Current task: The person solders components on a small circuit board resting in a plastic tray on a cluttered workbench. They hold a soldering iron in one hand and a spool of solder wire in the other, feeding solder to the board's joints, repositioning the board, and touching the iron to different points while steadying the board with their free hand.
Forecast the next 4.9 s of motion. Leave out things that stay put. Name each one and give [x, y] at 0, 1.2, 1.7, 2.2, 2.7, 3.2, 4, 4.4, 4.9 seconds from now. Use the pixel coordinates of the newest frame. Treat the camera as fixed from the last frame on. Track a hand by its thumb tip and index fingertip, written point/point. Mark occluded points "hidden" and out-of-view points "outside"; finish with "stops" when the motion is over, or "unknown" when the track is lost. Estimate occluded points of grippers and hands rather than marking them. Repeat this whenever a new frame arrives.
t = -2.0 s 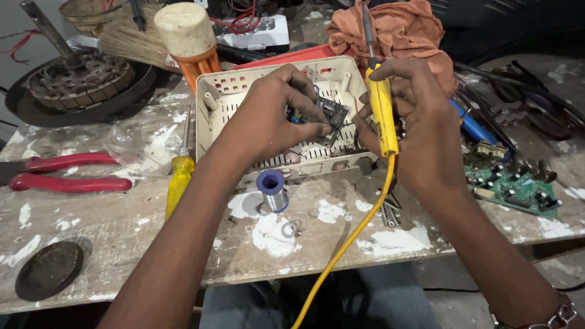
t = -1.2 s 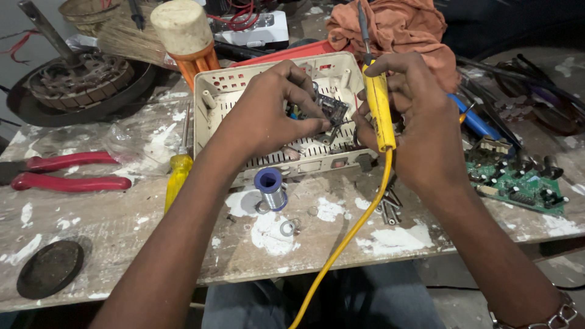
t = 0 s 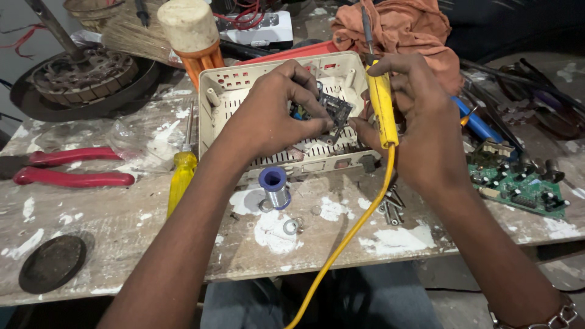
yellow soldering iron: [380, 91] [384, 95] [389, 93] [396, 88] [397, 86] [396, 87] [387, 88] stops
right hand: [351, 129]/[372, 75] [361, 124]/[380, 72] [361, 128]/[383, 72] [363, 119]/[395, 66] [362, 116]/[395, 65] [361, 117]/[395, 69] [368, 113]/[383, 75] [387, 96]/[382, 73] [363, 123]/[377, 69]

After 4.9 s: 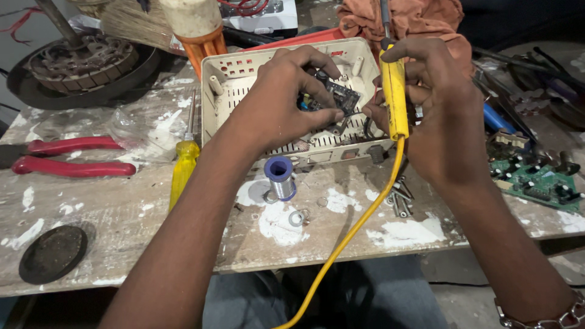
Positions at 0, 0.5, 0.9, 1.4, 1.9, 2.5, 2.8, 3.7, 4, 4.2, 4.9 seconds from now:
yellow soldering iron: [393, 78] [387, 78] [382, 74] [384, 75] [382, 84] [392, 79] [431, 70] [445, 96] [441, 96] [438, 98] [436, 99]
small dark circuit board: [333, 99] [333, 100] [334, 99] [333, 99] [333, 101] [333, 101] [332, 101] [321, 101] stops
blue spool of solder wire: [281, 178] [281, 178] [281, 178] [281, 178] [281, 178] [281, 178] [281, 178] [281, 178] [285, 176] [285, 178] [296, 180]
left hand: [336, 121]/[332, 106] [334, 120]/[335, 107] [332, 119]/[334, 110] [334, 121]/[335, 110] [333, 127]/[332, 117] [335, 123]/[334, 115] [333, 123]/[335, 116] [283, 195]/[262, 142] [297, 199]/[280, 155] [292, 195]/[278, 157] [313, 188]/[310, 153]
right hand: [368, 114]/[385, 58] [384, 87]/[382, 53] [361, 116]/[375, 50] [364, 116]/[381, 55] [367, 124]/[379, 63] [370, 115]/[391, 57] [399, 76]/[434, 54] [421, 99]/[458, 84] [413, 102]/[451, 92] stops

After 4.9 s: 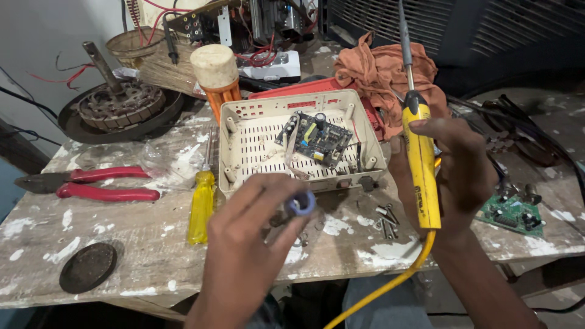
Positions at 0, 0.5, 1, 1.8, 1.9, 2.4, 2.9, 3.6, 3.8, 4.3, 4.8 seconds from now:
yellow soldering iron: [419, 137] [424, 134] [473, 132] [497, 137] [493, 141] [475, 157] [474, 159] [460, 161] [456, 161] stops
blue spool of solder wire: [297, 206] [299, 116] [303, 124] [309, 124] [310, 125] [311, 130] [314, 135] stops
left hand: [312, 213]/[310, 183] [312, 121]/[309, 98] [315, 134]/[305, 100] [316, 139]/[314, 94] [317, 138]/[313, 91] [317, 143]/[313, 95] [317, 147]/[320, 104] stops
right hand: [399, 138]/[426, 129] [402, 134]/[434, 124] [455, 127]/[476, 111] [511, 156]/[514, 133] [511, 157]/[511, 135] [496, 161]/[491, 150] [499, 169]/[494, 153] [474, 169]/[481, 150] [470, 167]/[473, 151] [463, 162]/[462, 154] [465, 166]/[469, 152]

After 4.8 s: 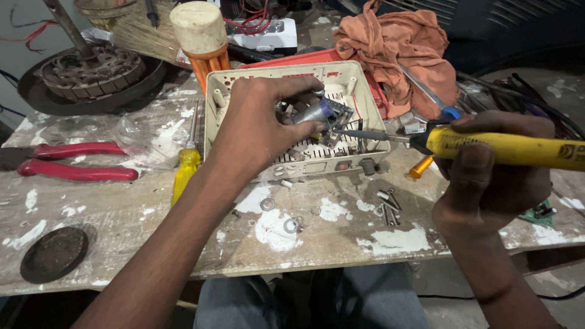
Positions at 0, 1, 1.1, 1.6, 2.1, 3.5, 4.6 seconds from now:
right hand: [475, 149]/[476, 135] [486, 150]/[493, 132] [486, 151]/[494, 131] [469, 147]/[472, 132] [470, 144]/[471, 132] [470, 150]/[466, 138] [469, 151]/[475, 135]

